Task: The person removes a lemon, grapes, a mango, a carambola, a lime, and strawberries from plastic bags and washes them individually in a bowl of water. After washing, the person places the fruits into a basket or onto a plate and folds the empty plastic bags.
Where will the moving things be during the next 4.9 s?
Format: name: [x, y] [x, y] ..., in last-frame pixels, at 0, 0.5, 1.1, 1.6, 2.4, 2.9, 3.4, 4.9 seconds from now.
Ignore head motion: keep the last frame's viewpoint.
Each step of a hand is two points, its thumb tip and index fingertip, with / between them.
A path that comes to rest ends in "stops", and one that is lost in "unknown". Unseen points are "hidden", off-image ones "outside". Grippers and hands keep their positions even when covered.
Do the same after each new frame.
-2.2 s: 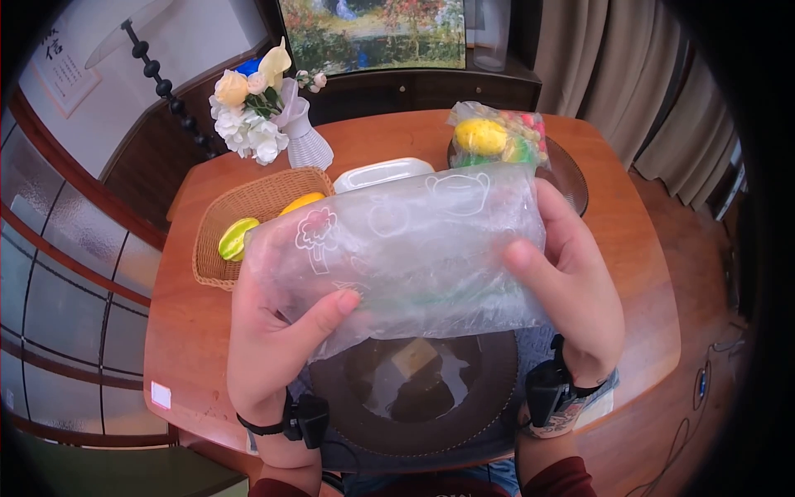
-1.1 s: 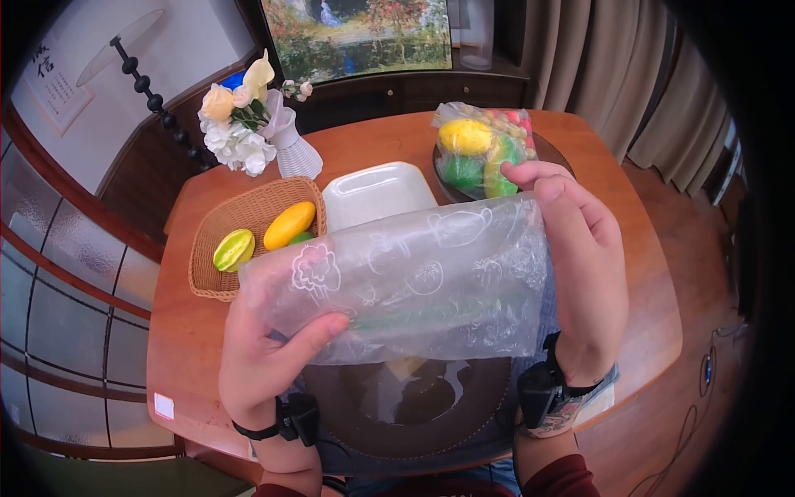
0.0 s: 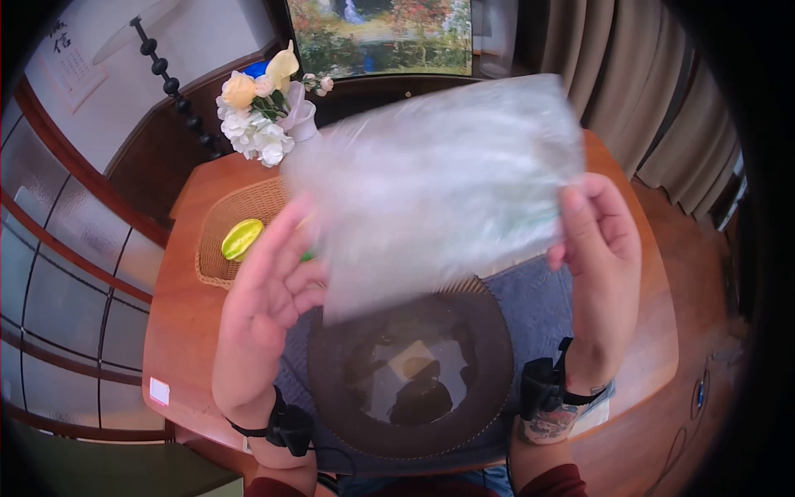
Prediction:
folded clear zip bag with white drawings: [435, 193] [316, 230] [265, 344] [264, 337] [263, 330] stops
clear zip bag with green and yellow seal: [500, 167] [500, 167] [500, 167] [500, 167] [495, 164] [513, 131] [378, 262] [406, 305]
yellow lemon with dark specks: [483, 144] [483, 144] [483, 144] [483, 144] [484, 148] [523, 102] [351, 312] [361, 344]
green lime: [482, 178] [482, 178] [482, 178] [482, 178] [482, 180] [496, 130] [414, 357] hidden
green and yellow mango: [517, 182] [517, 182] [517, 182] [517, 182] [517, 185] [530, 169] [466, 276] [426, 394]
left hand: [257, 325]/[298, 206] [216, 311]/[196, 245] [242, 371]/[225, 356] [268, 356]/[232, 327] [309, 334]/[276, 298] [311, 334]/[276, 297] [260, 328]/[310, 264] [323, 272]/[321, 246]
right hand: [571, 187]/[560, 186] [461, 294]/[453, 248] [659, 186]/[645, 161] [550, 159]/[566, 139] [504, 170]/[525, 143] [542, 141]/[545, 133] [452, 310]/[477, 158] [503, 319]/[485, 323]

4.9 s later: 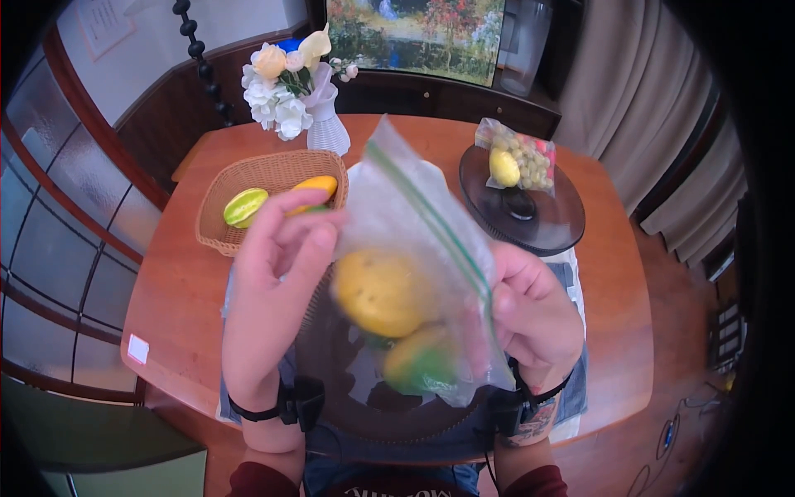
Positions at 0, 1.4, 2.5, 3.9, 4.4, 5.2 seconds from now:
clear zip bag with green and yellow seal: [416, 273] [365, 248] [328, 270] [323, 265] [331, 270] [387, 303]
yellow lemon with dark specks: [383, 292] [367, 220] hidden [296, 285] [293, 287] [352, 302]
left hand: [340, 235]/[338, 214] [394, 333]/[406, 288] [397, 322]/[420, 259] [383, 325]/[403, 283] [397, 325]/[393, 313] [351, 352]/[384, 344]
right hand: [504, 295]/[486, 299] [425, 370]/[422, 329] [423, 311]/[426, 294] [407, 330]/[428, 293] [421, 335]/[430, 308] [445, 328]/[443, 237]

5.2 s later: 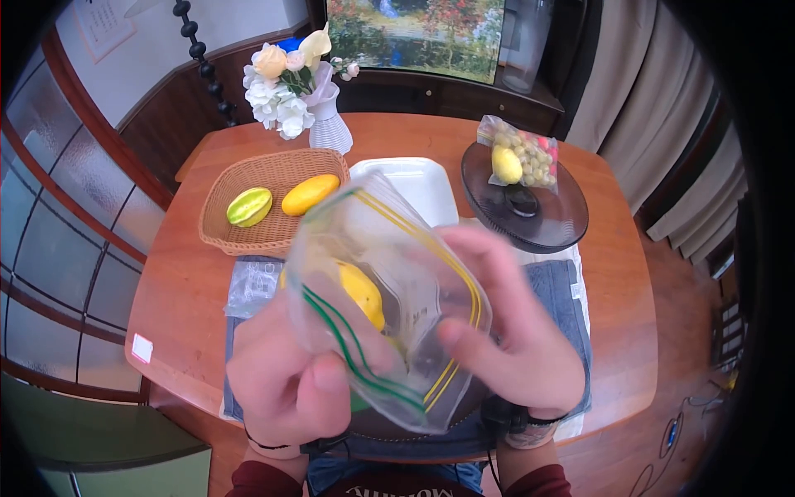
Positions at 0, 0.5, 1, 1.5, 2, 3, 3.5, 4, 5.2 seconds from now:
clear zip bag with green and yellow seal: [385, 298] [492, 222] [482, 189] [446, 200] [441, 227] [185, 147] [205, 165] [235, 195] [167, 186]
yellow lemon with dark specks: [352, 298] [440, 173] [433, 151] [425, 168] [476, 203] [284, 226] stops
green lime: hidden hidden [368, 181] [352, 180] [419, 205] [171, 197] [195, 175] [256, 180] [311, 161]
green and yellow mango: hidden [431, 247] [408, 252] [372, 258] [359, 307] [141, 227] [139, 234] [124, 262] [145, 234]
left hand: [346, 346]/[381, 339] [370, 332]/[391, 330] [315, 205]/[375, 196] [334, 207]/[357, 179] [397, 281]/[367, 178] [113, 236]/[147, 197] [133, 221]/[163, 194] [174, 211]/[188, 198] [126, 250]/[134, 228]
right hand: [444, 323]/[442, 233] [580, 192]/[539, 163] [568, 216]/[532, 181] [547, 192]/[550, 168] [489, 256]/[500, 203] [287, 225]/[294, 217] [284, 119]/[272, 102] [236, 205]/[236, 166] [284, 168]/[303, 147]

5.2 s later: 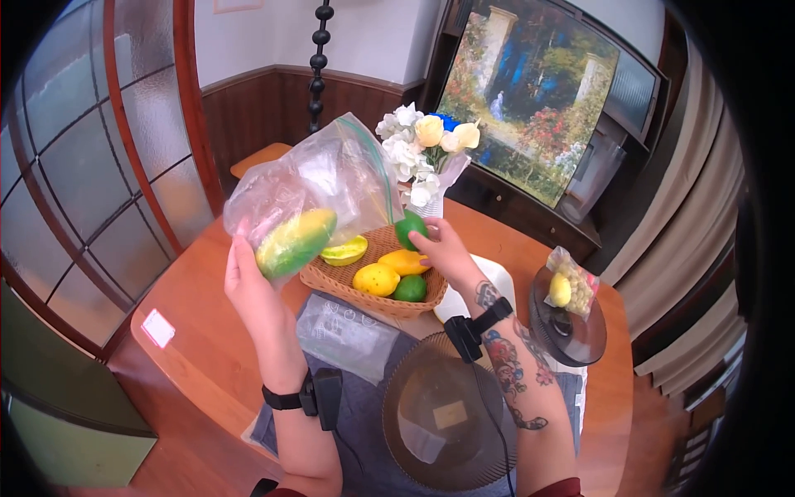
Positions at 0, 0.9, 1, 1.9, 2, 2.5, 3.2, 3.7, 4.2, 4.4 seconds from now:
clear zip bag with green and yellow seal: [317, 199] [407, 251] [404, 249] [288, 181] [298, 179] [446, 209] [576, 297] [588, 295] [578, 365] [554, 377]
green lime: [411, 231] hidden hidden [373, 240] stops
green and yellow mango: [296, 242] [372, 274] [366, 273] [360, 255] [341, 264] stops
left hand: [237, 238]/[249, 217] [319, 225]/[338, 216] [312, 225]/[329, 216] [219, 259]/[228, 234] [226, 254]/[239, 229] [325, 230]/[340, 202] [486, 290]/[478, 249] [477, 294]/[473, 274] [527, 333]/[520, 309] [511, 322]/[504, 304]
right hand: [410, 234]/[422, 221] [406, 276]/[401, 247] [401, 291]/[390, 258] [379, 259]/[384, 235] [375, 258]/[379, 231] [504, 288]/[483, 250] [637, 334]/[619, 308] [651, 341]/[645, 317] [622, 338]/[615, 318] [615, 340]/[609, 307]

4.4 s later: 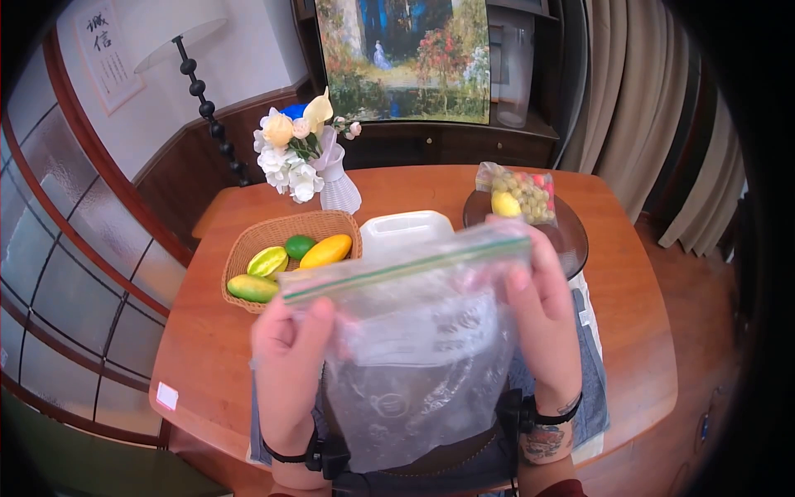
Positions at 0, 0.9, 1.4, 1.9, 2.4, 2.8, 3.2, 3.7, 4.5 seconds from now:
clear zip bag with green and yellow seal: [416, 348] [319, 252] [341, 263] [415, 346] [407, 351] [406, 349] [410, 349] [415, 362] [425, 368]
left hand: [320, 301]/[326, 280] [184, 294]/[202, 265] [196, 303]/[226, 276] [306, 314]/[321, 298] [293, 321]/[308, 316] [301, 319]/[316, 306] [351, 340]/[345, 326] [349, 354]/[341, 336] [379, 376]/[366, 350]
right hand: [511, 266]/[498, 219] [480, 269]/[461, 260] [487, 277]/[487, 234] [524, 281]/[511, 277] [522, 286]/[507, 285] [509, 279]/[497, 273] [483, 320]/[482, 302] [484, 336]/[486, 320] [470, 339]/[467, 319]

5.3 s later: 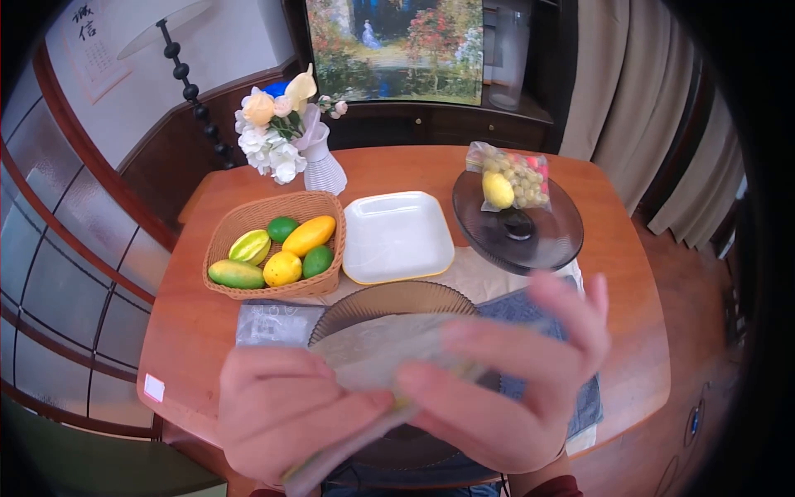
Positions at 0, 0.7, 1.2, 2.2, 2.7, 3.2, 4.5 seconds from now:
clear zip bag with green and yellow seal: [379, 379] [398, 368] [377, 390] [362, 389] [363, 394] [362, 401] [395, 415]
left hand: [383, 407]/[354, 396] [408, 428]/[395, 408] [376, 425]/[352, 408] [310, 425]/[271, 399] [232, 474]/[237, 421] [175, 436]/[214, 390] [333, 438]/[303, 404]
right hand: [410, 399]/[421, 371] [420, 412]/[408, 406] [428, 392]/[416, 375] [447, 352]/[436, 333] [459, 351]/[451, 334] [458, 364]/[470, 339] [446, 432]/[447, 405]

